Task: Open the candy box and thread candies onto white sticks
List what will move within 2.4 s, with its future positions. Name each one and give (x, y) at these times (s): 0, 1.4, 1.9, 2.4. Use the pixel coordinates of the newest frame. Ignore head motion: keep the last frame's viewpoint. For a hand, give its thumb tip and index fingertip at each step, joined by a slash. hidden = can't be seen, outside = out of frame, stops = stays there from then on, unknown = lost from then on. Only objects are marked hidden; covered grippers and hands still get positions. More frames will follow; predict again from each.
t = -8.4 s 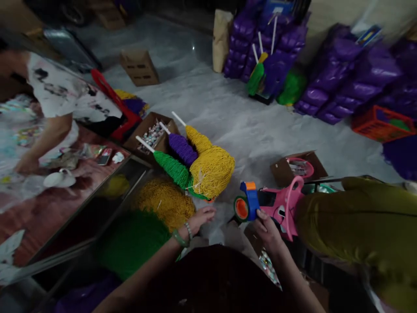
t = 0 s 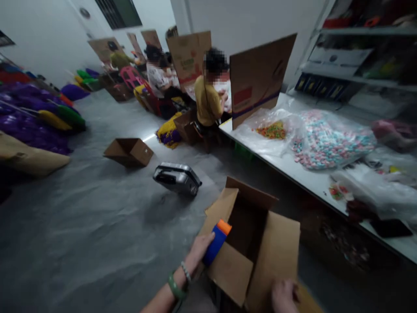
blue and orange tape dispenser: (216, 242) (209, 247) (204, 235) (208, 234)
open brown cardboard box: (248, 246) (243, 238) (239, 230) (233, 222)
left hand: (216, 230)/(213, 243) (209, 236)/(211, 248) (200, 226)/(207, 234) (206, 228)/(199, 241)
right hand: (265, 280)/(260, 264) (273, 201)/(284, 194) (266, 205)/(268, 201) (222, 220)/(224, 227)

